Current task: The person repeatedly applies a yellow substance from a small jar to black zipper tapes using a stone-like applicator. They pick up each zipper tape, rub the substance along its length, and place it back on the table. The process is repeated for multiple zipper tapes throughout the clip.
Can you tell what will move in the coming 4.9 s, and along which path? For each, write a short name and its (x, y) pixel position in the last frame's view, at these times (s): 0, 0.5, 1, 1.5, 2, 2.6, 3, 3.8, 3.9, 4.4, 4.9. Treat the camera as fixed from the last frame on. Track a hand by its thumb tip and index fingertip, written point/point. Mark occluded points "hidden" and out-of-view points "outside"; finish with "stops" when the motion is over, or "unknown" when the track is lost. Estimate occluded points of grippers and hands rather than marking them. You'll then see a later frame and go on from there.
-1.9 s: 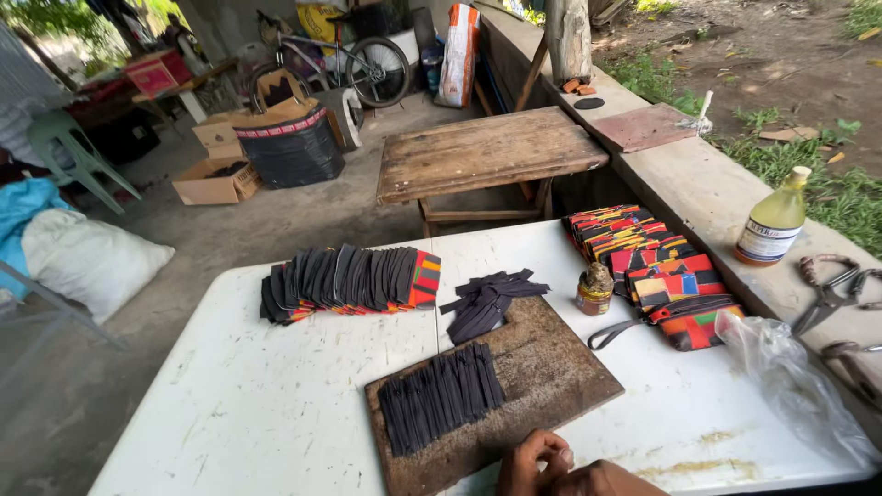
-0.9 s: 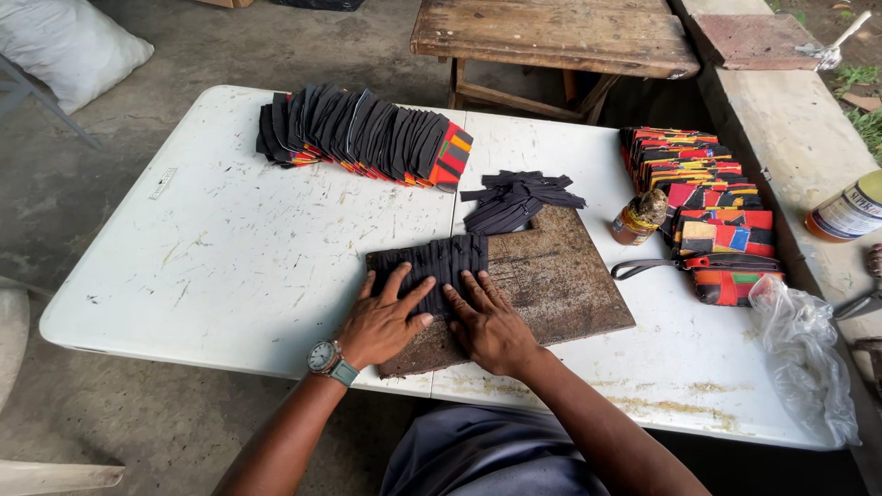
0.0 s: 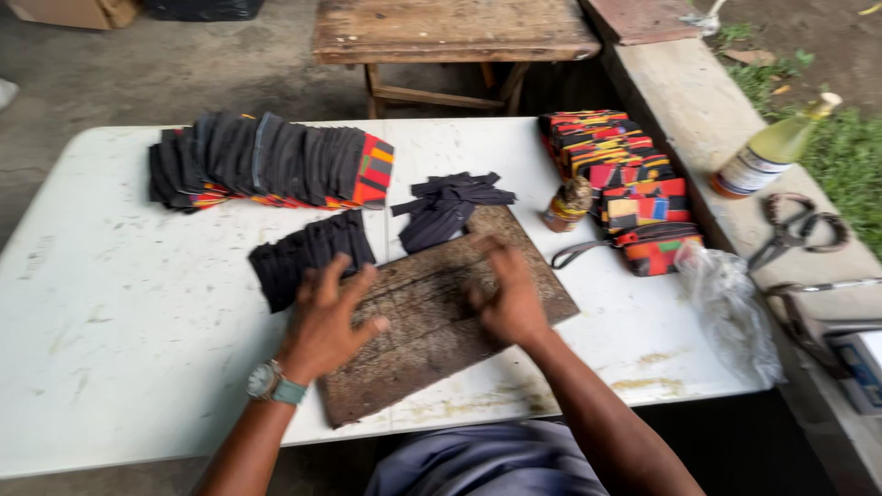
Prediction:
worn brown work board: (441, 317) (441, 317) (441, 317) (441, 317) (441, 317) (462, 312) (449, 313) (458, 326) stops
small jar of yellow glue: (562, 214) (565, 227) (575, 256) (581, 344) (623, 305) (630, 304) (624, 293) (600, 271) stops
crusty stone-like jar lid: (576, 193) (578, 209) (608, 239) (620, 320) (679, 336) (685, 322) stops
loose pile of black zippers: (448, 205) (448, 205) (448, 205) (448, 205) (448, 205) (448, 205) (448, 205) (463, 212) stops
left hand: (382, 325)/(366, 273) (497, 381)/(500, 328) (499, 389)/(491, 329) (599, 382)/(586, 346) (646, 345)/(622, 290) (469, 262)/(440, 241) (449, 266)/(417, 256) (469, 258)/(453, 244) (470, 254)/(456, 241) (456, 235)/(446, 239) (501, 302)/(504, 297)
right hand: (472, 285)/(480, 236) (561, 223)/(587, 184) (579, 267)/(609, 219) (592, 348)/(603, 318) (646, 355)/(685, 307) (622, 349)/(688, 295) (603, 309)/(662, 257) (598, 300)/(635, 240) (601, 299)/(633, 238) (602, 298)/(624, 242) (628, 284)/(597, 272)

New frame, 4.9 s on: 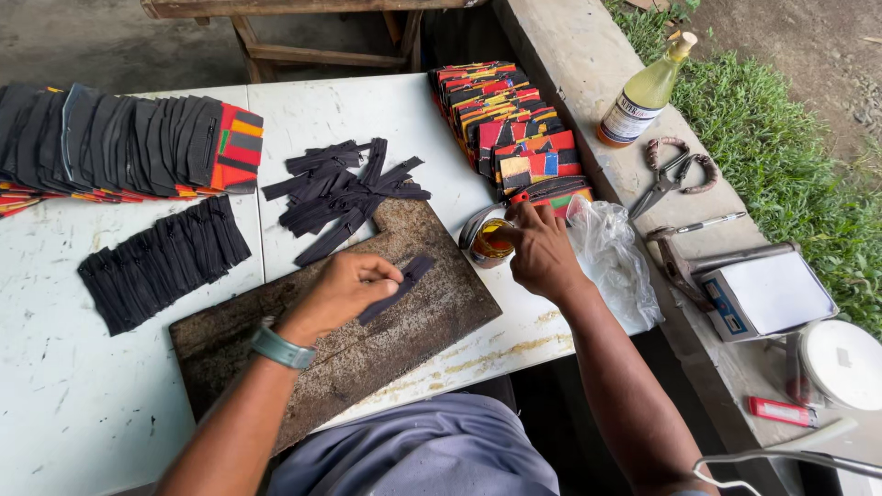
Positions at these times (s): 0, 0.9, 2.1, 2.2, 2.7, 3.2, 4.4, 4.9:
black zipper tape: (395, 289) (453, 328) (463, 326) stops
left hand: (393, 287)/(397, 281) (464, 327)/(460, 321) (454, 340)/(473, 319) (455, 341)/(475, 319) (456, 344)/(469, 320) (452, 340)/(477, 313) stops
right hand: (521, 248)/(492, 239) (549, 278)/(513, 261) (512, 388)/(510, 312) (509, 388)/(507, 310) (502, 392)/(503, 313) (504, 274)/(505, 234) (512, 420)/(493, 319) (492, 418)/(475, 328)

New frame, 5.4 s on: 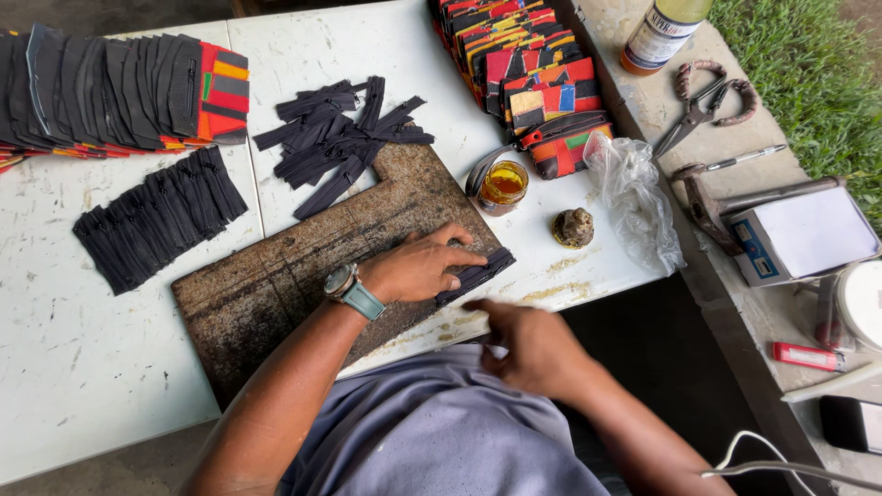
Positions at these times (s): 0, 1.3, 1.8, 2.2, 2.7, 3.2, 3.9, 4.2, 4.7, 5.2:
black zipper tape: (474, 277) (479, 277) (479, 274) (471, 274) (460, 266) (460, 271) (483, 267) (481, 275) stops
left hand: (457, 288)/(484, 263) (481, 271)/(481, 266) (481, 268)/(482, 259) (474, 258)/(464, 259) (454, 250)/(452, 243) (456, 252)/(460, 245) (453, 259)/(443, 241) (452, 280)/(432, 257) (452, 283)/(432, 267) (451, 285)/(433, 267)
right hand: (488, 352)/(466, 302) (568, 279)/(559, 245) (558, 274)/(567, 228) (559, 272)/(573, 225) (511, 287)/(551, 210) (498, 290)/(550, 204) (513, 291)/(543, 200) (518, 267)/(559, 196) (510, 259)/(538, 200) (533, 301)/(514, 249)

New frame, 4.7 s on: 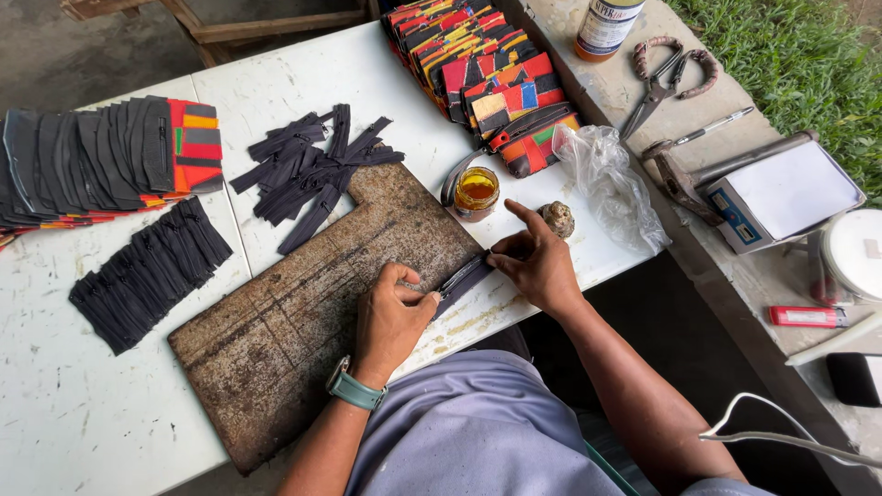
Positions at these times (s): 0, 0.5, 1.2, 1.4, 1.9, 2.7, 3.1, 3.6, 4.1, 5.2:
right hand: (489, 262)/(506, 201) (518, 299)/(492, 252) (524, 302)/(516, 247) (492, 324)/(487, 268) (485, 312)/(475, 280) (498, 226)/(482, 186) (500, 359)/(487, 263) (488, 366)/(478, 280) (482, 278)/(481, 252) (475, 357)/(463, 293)

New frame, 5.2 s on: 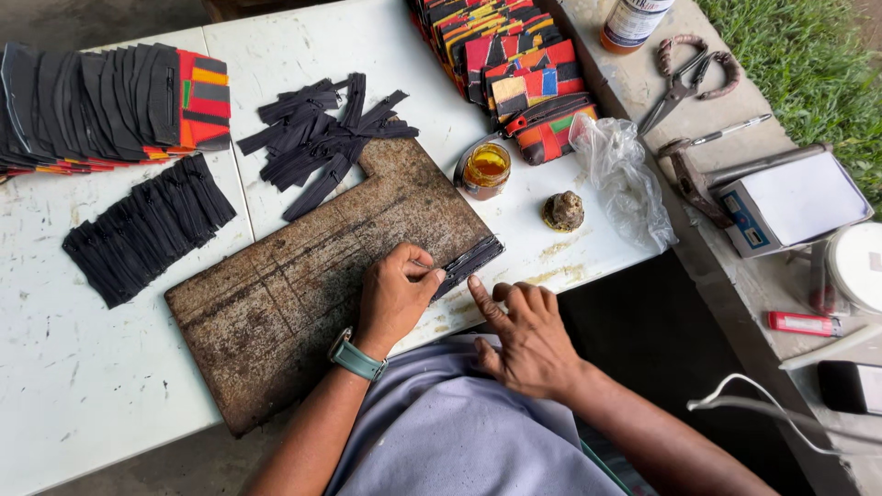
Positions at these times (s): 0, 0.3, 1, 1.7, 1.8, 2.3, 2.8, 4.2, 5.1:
black zipper tape: (466, 266) (468, 267) (466, 269) (469, 270) (467, 267) (471, 266) (401, 266) (203, 193) hidden
left hand: (441, 274)/(427, 266) (442, 274)/(427, 266) (442, 276)/(427, 269) (444, 276)/(429, 268) (443, 277)/(428, 269) (444, 274)/(430, 269) (393, 272)/(387, 260) (182, 174)/(166, 153) (219, 138)/(210, 124)
right hand: (479, 344)/(472, 279) (460, 347)/(453, 290) (482, 319)/(472, 274) (484, 317)/(485, 267) (489, 309)/(491, 261) (450, 342)/(445, 299) (496, 301)/(498, 268) (505, 285)/(508, 255) (501, 278)/(500, 246)

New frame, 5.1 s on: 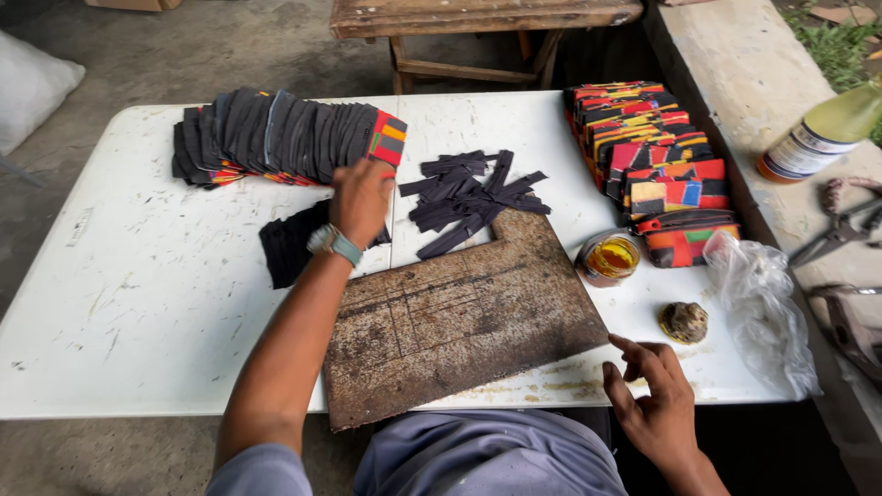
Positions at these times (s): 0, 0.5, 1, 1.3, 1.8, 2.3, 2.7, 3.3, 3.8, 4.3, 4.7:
black zipper tape: hidden hidden (505, 318) (534, 340) (556, 352) (568, 349) (564, 346) (568, 349) (572, 354) (580, 355) (581, 349)
left hand: (392, 184)/(389, 172) (456, 240)/(445, 237) (504, 308)/(510, 293) (534, 348)/(535, 335) (556, 353)/(558, 343) (567, 353)/(566, 344) (554, 348)/(552, 330) (548, 350)/(547, 330) (554, 347)/(551, 336) (548, 367)/(559, 356) (544, 363)/(560, 355)
right hand: (607, 368)/(613, 337) (650, 281)/(617, 258) (660, 281)/(621, 258) (655, 276)/(620, 266) (672, 315)/(641, 275) (613, 438)/(620, 341) (605, 434)/(606, 342) (644, 294)/(629, 256) (653, 282)/(615, 260) (674, 316)/(636, 279) (618, 462)/(613, 348)

